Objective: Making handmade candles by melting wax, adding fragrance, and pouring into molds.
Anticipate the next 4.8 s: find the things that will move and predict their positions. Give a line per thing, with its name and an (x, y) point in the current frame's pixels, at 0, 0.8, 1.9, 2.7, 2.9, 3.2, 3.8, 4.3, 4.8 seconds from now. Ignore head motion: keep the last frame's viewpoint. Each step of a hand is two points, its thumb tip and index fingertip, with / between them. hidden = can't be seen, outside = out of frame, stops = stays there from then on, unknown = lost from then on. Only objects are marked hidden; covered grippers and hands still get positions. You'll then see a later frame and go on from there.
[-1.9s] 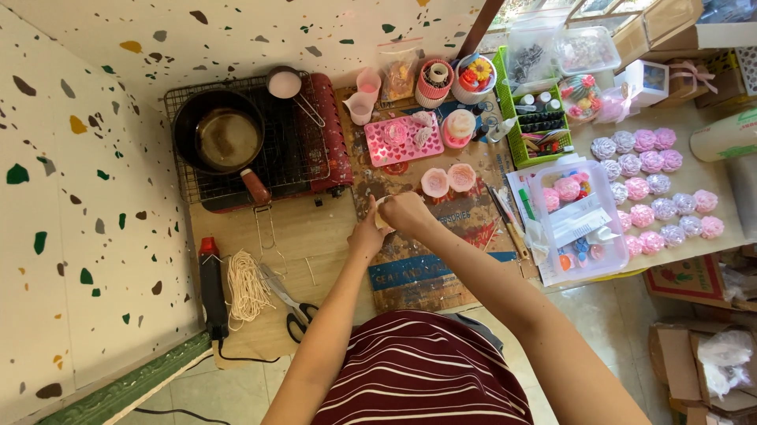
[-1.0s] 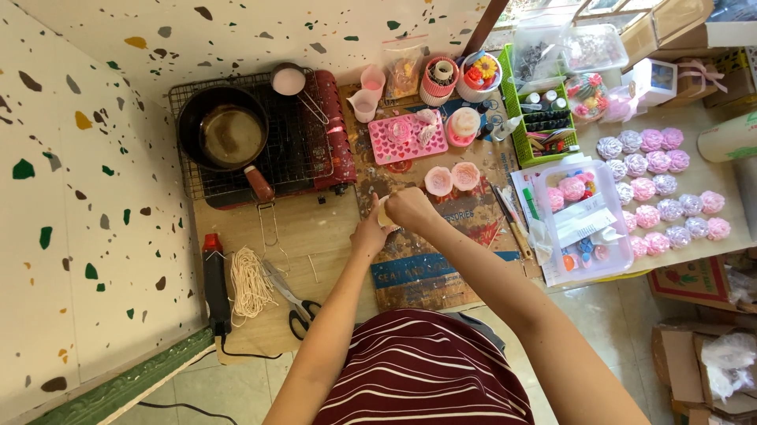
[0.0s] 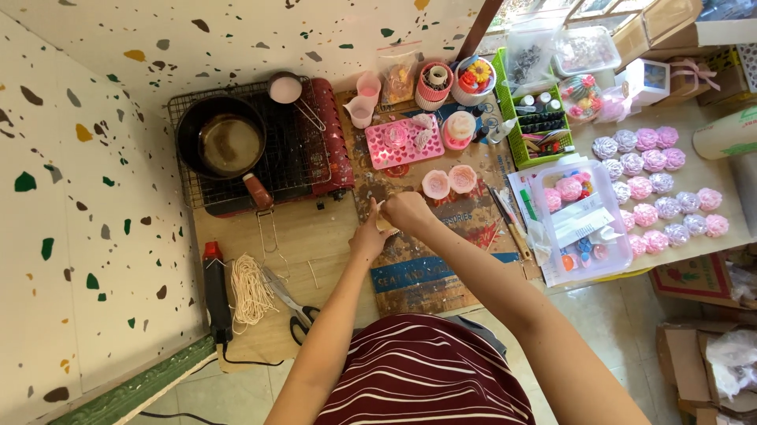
left hand: (394, 231)/(372, 195) (377, 221)/(367, 202) (378, 223)/(369, 203) (377, 224)/(368, 203) (377, 223)/(368, 202) (377, 223)/(368, 202) (377, 223)/(368, 202) (386, 226)/(365, 192) (384, 227)/(361, 194)

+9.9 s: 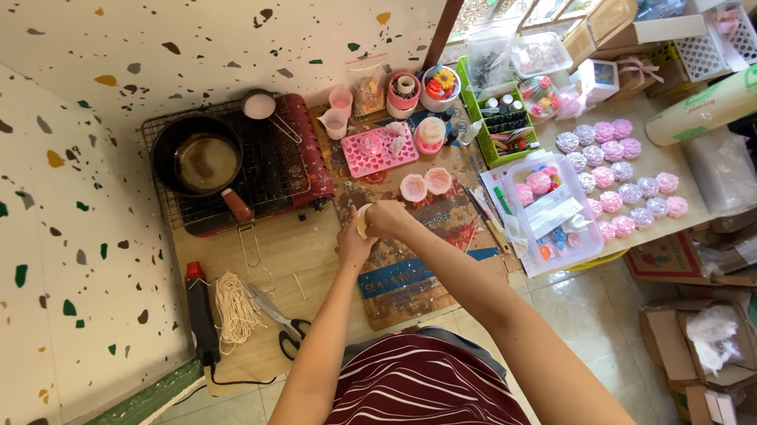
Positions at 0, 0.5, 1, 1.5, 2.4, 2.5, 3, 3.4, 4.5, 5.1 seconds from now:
left hand: (380, 234)/(352, 202) (380, 236)/(353, 204) (380, 235)/(352, 202) (381, 235)/(355, 201) (381, 234)/(354, 203) (381, 233)/(353, 202) (383, 235)/(356, 204) (384, 238)/(355, 204) (375, 253)/(343, 226) (381, 250)/(354, 224)
right hand: (370, 225)/(376, 222) (370, 224)/(374, 222) (368, 223)/(375, 223) (369, 220)/(378, 221) (373, 218)/(380, 218) (372, 219)/(380, 218) (372, 221)/(378, 222) (374, 221)/(381, 221) (376, 220)/(383, 218) (418, 238)/(405, 224)

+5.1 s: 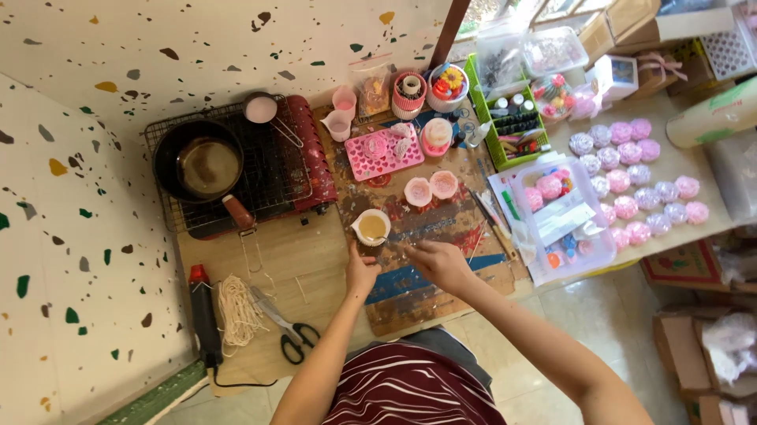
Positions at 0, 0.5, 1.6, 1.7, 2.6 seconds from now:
small translucent pouring cup with spout: (371, 227) (371, 227) (426, 220) (450, 223) (563, 215)
thin metal stirring stick: (395, 243) hidden (426, 158) stops
round pink silicone flower mold: (418, 191) (418, 191) (418, 191) (418, 191) (463, 195)
left hand: (379, 266)/(352, 238) (387, 252)/(360, 233) (401, 213)/(396, 206) (413, 202)/(406, 196) (460, 173)/(460, 166)
right hand: (417, 262)/(405, 248) (433, 160)/(430, 164) (451, 216)/(450, 209) (474, 222)/(474, 215) (611, 193)/(615, 185)

